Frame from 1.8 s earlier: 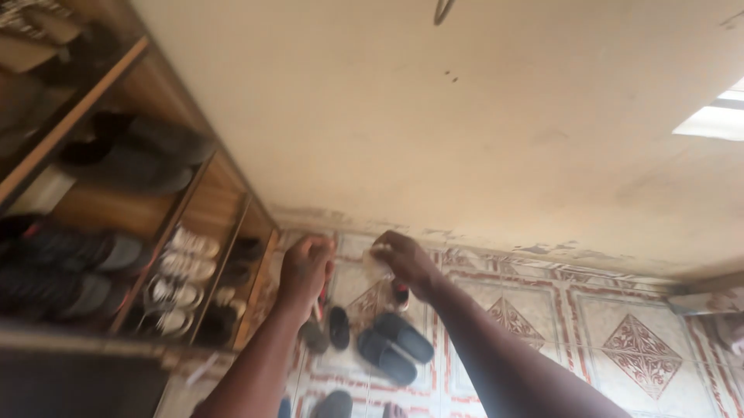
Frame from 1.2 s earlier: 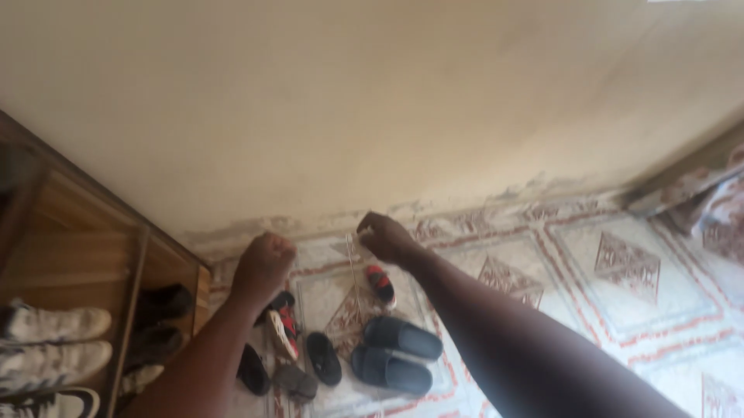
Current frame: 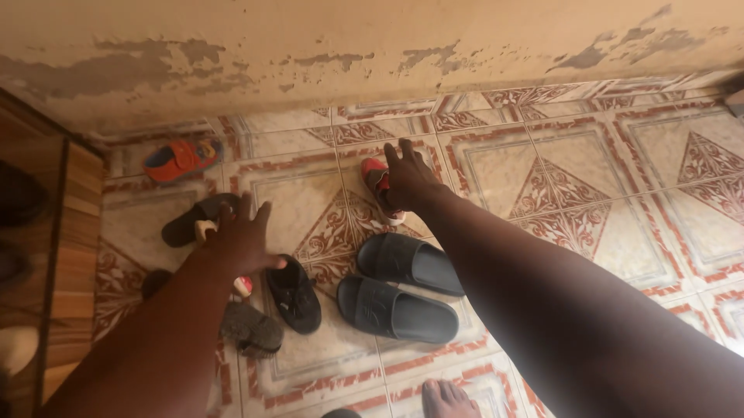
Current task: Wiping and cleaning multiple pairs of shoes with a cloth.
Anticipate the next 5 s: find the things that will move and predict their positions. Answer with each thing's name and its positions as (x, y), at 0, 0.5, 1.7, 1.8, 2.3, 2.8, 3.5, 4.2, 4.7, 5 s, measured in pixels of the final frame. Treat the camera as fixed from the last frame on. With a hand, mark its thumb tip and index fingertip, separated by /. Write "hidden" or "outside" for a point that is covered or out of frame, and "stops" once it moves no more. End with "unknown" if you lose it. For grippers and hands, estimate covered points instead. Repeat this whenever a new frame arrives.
red and black child's sneaker: (227, 255) (222, 250) (252, 234) (251, 203) (255, 142) hidden hidden hidden hidden hidden
left hand: (281, 267)/(266, 202) (263, 285)/(260, 247) (242, 242)/(231, 204) (243, 226)/(223, 175) unknown
right hand: (391, 200)/(388, 143) (392, 217)/(382, 190) (361, 206)/(361, 203) (357, 196)/(359, 189) unknown

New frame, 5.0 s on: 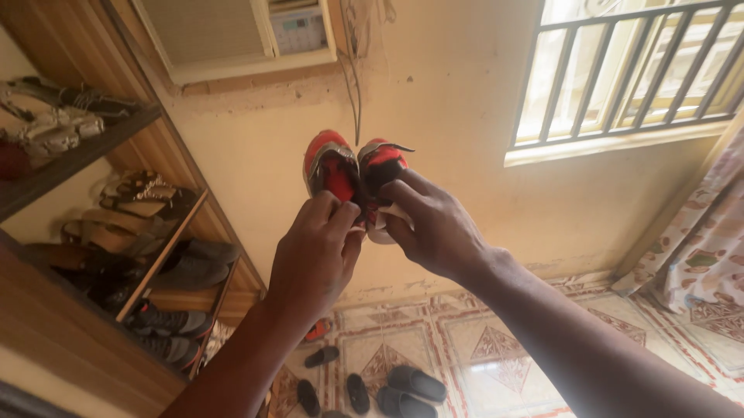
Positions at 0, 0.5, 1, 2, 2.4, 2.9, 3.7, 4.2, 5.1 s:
red and black child's sneaker: (332, 174) (319, 212) (261, 253) (285, 278) (307, 268) hidden hidden hidden (346, 226)
red and black child's sneaker: (382, 183) (369, 211) (317, 257) (328, 247) (359, 269) (346, 254) (348, 260) (364, 269) (350, 268)
small white cloth: (392, 215) (372, 238) hidden hidden hidden hidden hidden hidden hidden
left hand: (357, 236)/(353, 216) (358, 247)/(347, 229) (300, 291)/(304, 258) (347, 291)/(333, 269) (356, 300)/(346, 284) (333, 280)/(348, 267) (319, 291)/(339, 273) (341, 278)/(331, 263) (299, 263)/(312, 239)
right hand: (390, 216)/(384, 201) (370, 241)/(361, 222) (329, 278)/(316, 262) (348, 290)/(330, 270) (387, 273)/(364, 265) (355, 265)/(342, 244) (334, 268)/(331, 251) (341, 265)/(348, 263) (377, 215)/(391, 216)

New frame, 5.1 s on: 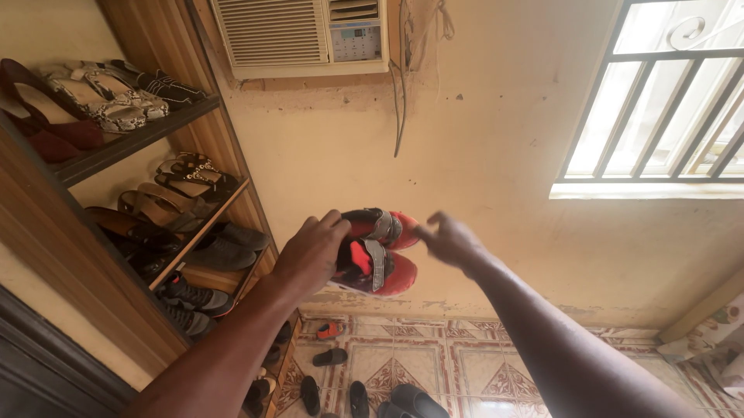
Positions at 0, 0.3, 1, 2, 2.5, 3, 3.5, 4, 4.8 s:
red and black child's sneaker: (378, 228) (381, 220) (395, 216) (391, 234) (393, 241) (351, 243) (281, 220) (215, 170) (169, 153)
red and black child's sneaker: (374, 268) (375, 261) (385, 259) (383, 277) (385, 282) (354, 287) (302, 276) (242, 228) hidden
small white cloth: hidden (421, 277) hidden (431, 251) (433, 259) (362, 241) (306, 226) (260, 214) (196, 222)
left hand: (329, 254)/(344, 234) (335, 250)/(346, 224) (350, 221)/(354, 206) (373, 232)/(381, 231) (376, 238)/(380, 243) (335, 241)/(342, 240) (271, 215)/(281, 220) (210, 171)/(223, 176) (171, 153)/(181, 170)
right hand: (410, 224)/(423, 227) (409, 222)/(391, 234) (418, 219)/(419, 215) (411, 236)/(417, 231) (411, 248)/(419, 245) (367, 242)/(370, 247) (306, 241)/(314, 248) (246, 201)/(251, 206) (190, 209)/(187, 214)

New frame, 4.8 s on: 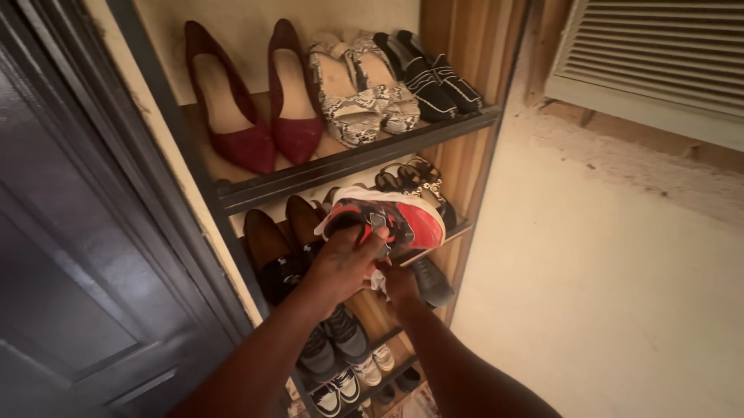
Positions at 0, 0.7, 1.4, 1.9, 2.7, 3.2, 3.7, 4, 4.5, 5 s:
red and black child's sneaker: (382, 223) (380, 243) (468, 375) outside outside outside outside outside outside outside
small white cloth: (378, 281) (392, 302) (540, 407) outside outside outside outside outside outside outside
left hand: (384, 231)/(386, 248) (371, 239)/(376, 248) (437, 356)/(447, 356) outside outside outside outside outside outside outside
right hand: (380, 261)/(374, 264) (397, 273)/(393, 268) (538, 414)/(550, 386) outside outside outside outside outside outside outside

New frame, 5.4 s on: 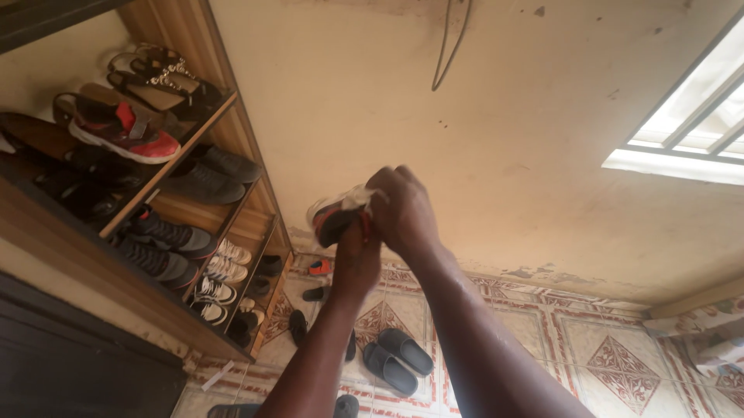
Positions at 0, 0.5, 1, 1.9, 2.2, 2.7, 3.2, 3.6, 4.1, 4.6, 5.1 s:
red and black child's sneaker: (341, 216) (346, 194) (343, 178) (352, 189) (350, 193) (341, 194) (345, 204) (350, 211) (337, 212) (355, 204) (354, 194)
small white cloth: (364, 196) (335, 204) (347, 213) (406, 177) (386, 178) (375, 191) (374, 175) (376, 187) (390, 181) (405, 175) (395, 184)
left hand: (378, 225)/(377, 221) (329, 201)/(341, 190) (329, 189)/(338, 175) (310, 198)/(332, 190) (331, 202)/(340, 190) (352, 202)/(355, 188) (382, 221)/(377, 206) (392, 233)/(386, 221) (391, 233)/(380, 221) (377, 221)/(374, 208) (336, 203)/(343, 193)
right hand: (382, 192)/(375, 187) (354, 209)/(347, 201) (357, 195)/(352, 186) (418, 173)/(415, 166) (402, 178)/(396, 170) (382, 185)/(373, 180) (384, 175)/(378, 165) (378, 178)/(374, 173) (347, 194)/(340, 193) (410, 170)/(406, 171) (399, 186)/(398, 175)

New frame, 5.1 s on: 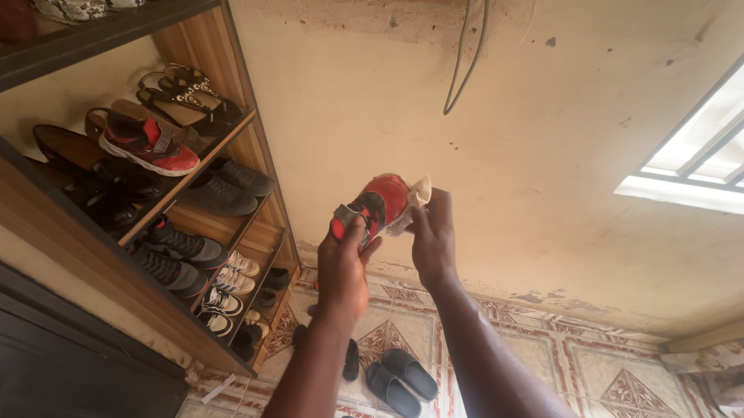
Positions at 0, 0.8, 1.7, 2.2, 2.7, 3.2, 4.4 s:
red and black child's sneaker: (372, 210) (393, 228) (366, 224) (382, 230) (329, 218) (333, 219) (334, 228)
small white cloth: (413, 202) (418, 175) (383, 212) (397, 191) (357, 222) (373, 209) (361, 208)
left hand: (355, 218)/(361, 208) (400, 253)/(399, 249) (371, 237)/(376, 234) (387, 242)/(392, 239) (342, 227)/(349, 225) (345, 228)/(351, 223) (324, 228)/(328, 212)
right hand: (417, 204)/(416, 194) (414, 188)/(421, 187) (394, 223)/(399, 224) (400, 198)/(397, 184) (362, 238)/(359, 228) (375, 226)/(373, 215) (367, 229)/(360, 220)

